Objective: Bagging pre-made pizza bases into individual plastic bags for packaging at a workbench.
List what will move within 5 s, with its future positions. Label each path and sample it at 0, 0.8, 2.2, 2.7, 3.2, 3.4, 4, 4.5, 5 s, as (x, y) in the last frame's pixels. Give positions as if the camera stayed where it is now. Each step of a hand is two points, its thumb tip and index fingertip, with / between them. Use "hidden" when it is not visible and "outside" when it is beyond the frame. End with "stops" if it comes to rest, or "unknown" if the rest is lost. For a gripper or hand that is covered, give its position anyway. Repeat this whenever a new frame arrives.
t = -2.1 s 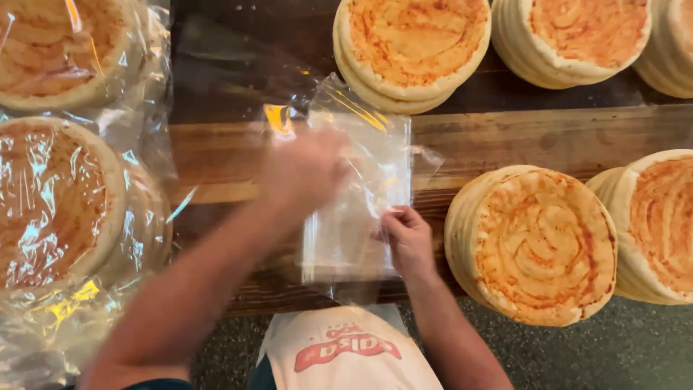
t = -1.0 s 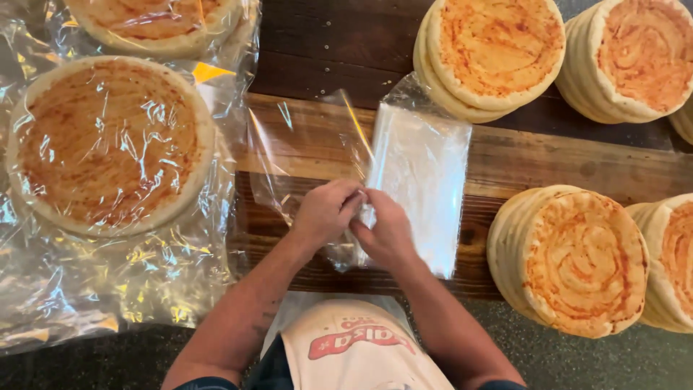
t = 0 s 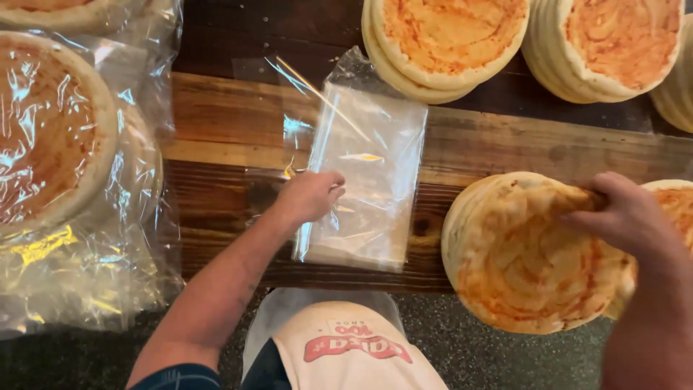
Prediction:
pizza base with tomato sauce: (541, 256) (332, 249) outside outside (262, 17) stops
clear plastic bag: (314, 135) (324, 133) outside (268, 25) (256, 45) stops
clear plastic bag: hidden hidden hidden hidden (372, 172) (371, 169) (368, 176) (429, 275) (358, 177)
left hand: (341, 188)/(339, 186) (272, 192)/(272, 187) (132, 48)/(157, 54) (284, 76)/(282, 33) (358, 243)/(358, 229) (370, 225)/(367, 222) (336, 254)/(340, 216) (322, 210)/(338, 202) (380, 82)/(381, 72)
right hand: (563, 224)/(577, 201) (398, 189)/(402, 192) (379, 65)/(361, 62) (360, 235)/(349, 234) (423, 214)/(426, 212) (369, 251)/(369, 235) (352, 237)/(361, 229) (499, 248)/(605, 229) (425, 202)/(424, 210)

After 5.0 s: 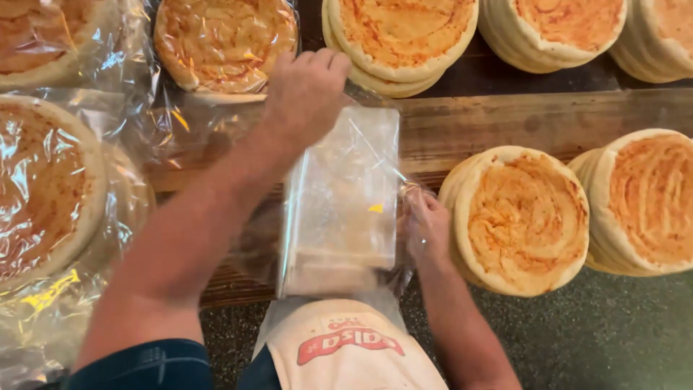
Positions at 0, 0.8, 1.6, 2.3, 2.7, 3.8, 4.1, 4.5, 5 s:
pizza base with tomato sauce: (523, 221) (523, 221) (523, 221) (469, 263) (341, 259) (339, 262) (337, 258) (331, 252) (335, 249)
clear plastic bag: (341, 184) (322, 185) (307, 162) (345, 170) (316, 152) (307, 150) (322, 150) (320, 130) (319, 140)
left hand: (344, 94)/(343, 84) (337, 186)/(336, 191) (287, 199)/(290, 203) (340, 205)/(348, 207) (299, 199)/(304, 199) (270, 226)/(269, 227) (274, 224)/(277, 221) (267, 194)/(268, 191) (271, 198)/(268, 199)
right hand: (410, 197)/(411, 205) (398, 209)/(407, 220) (399, 216)/(396, 196) (529, 253)/(534, 234) (394, 279)/(415, 259) (399, 221)/(398, 218) (389, 237)/(388, 235) (398, 195)/(395, 196) (394, 214)/(392, 212)

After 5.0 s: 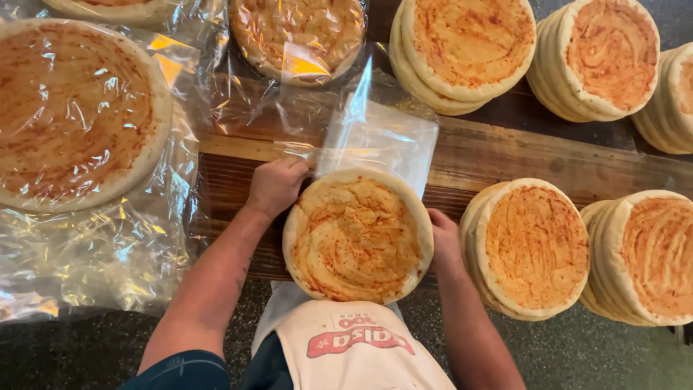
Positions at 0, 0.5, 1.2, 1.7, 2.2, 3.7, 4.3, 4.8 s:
pizza base with tomato sauce: (357, 237) (354, 234) (350, 211) (381, 263) outside (292, 25) stops
clear plastic bag: (363, 130) (362, 133) (352, 184) (408, 239) outside (282, 48) stops
clear plastic bag: hidden hidden hidden hidden hidden (376, 186) (375, 188) (415, 302)
left hand: (308, 174)/(305, 175) (307, 173)/(311, 168) (281, 246)/(276, 260) (201, 87)/(157, 148) outside (309, 254)/(314, 242) (320, 252)/(318, 246) (315, 297)/(317, 288)
right hand: (425, 213)/(422, 211) (441, 211)/(440, 209) (418, 284)/(415, 289) (662, 201)/(656, 179) (507, 69)/(504, 75) (330, 266)/(332, 243) (340, 256)/(340, 235) (463, 275)/(460, 285)

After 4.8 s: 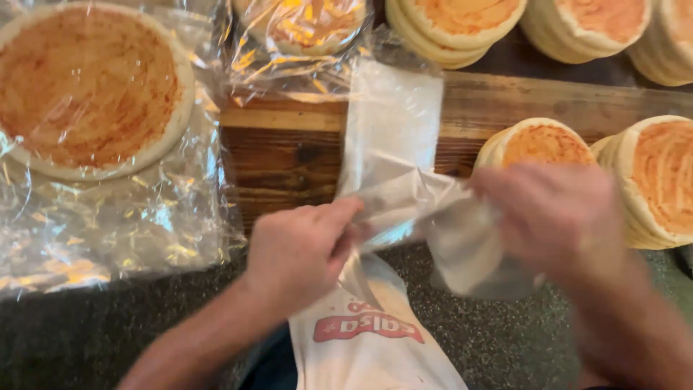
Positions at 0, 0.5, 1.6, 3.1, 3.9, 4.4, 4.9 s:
pizza base with tomato sauce: (541, 152) (541, 152) (541, 152) (541, 152) (541, 152) (556, 186) (378, 198)
clear plastic bag: (444, 222) (507, 85) (399, 112) (401, 112) (393, 117) (393, 122) (378, 111)
left hand: (351, 231)/(352, 223) (447, 40)/(443, 31) (413, 181)/(409, 182) (390, 135)/(399, 122) (357, 145)/(360, 136) (374, 131)/(375, 127) (362, 149)/(364, 148)
right hand: (484, 193)/(483, 203) (554, 256)/(548, 251) (453, 233)/(446, 228) (451, 144)/(454, 141) (479, 148)/(484, 120) (569, 152)/(571, 143) (427, 169)/(445, 154)

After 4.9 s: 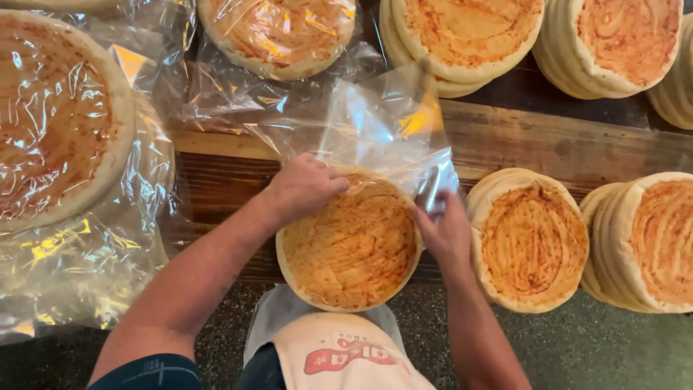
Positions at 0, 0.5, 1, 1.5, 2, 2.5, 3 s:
pizza base with tomato sauce: (349, 242) (350, 224) (443, 313) outside outside outside outside
clear plastic bag: (357, 146) (354, 184) (461, 302) outside (272, 20) (274, 25) (274, 25)
clear plastic bag: hidden hidden (392, 168) (392, 168) (379, 167) (388, 160) (378, 165)
left hand: (336, 187)/(338, 186) (268, 237)/(266, 235) (250, 251)/(255, 252) outside (309, 81)/(301, 38) (391, 197)/(384, 198) (388, 234)/(382, 217)
right hand: (408, 210)/(430, 194) (419, 258)/(422, 261) (662, 308)/(643, 301) (626, 25)/(612, 53) (383, 181)/(387, 174) (398, 211)/(411, 191) (425, 266)/(426, 276)

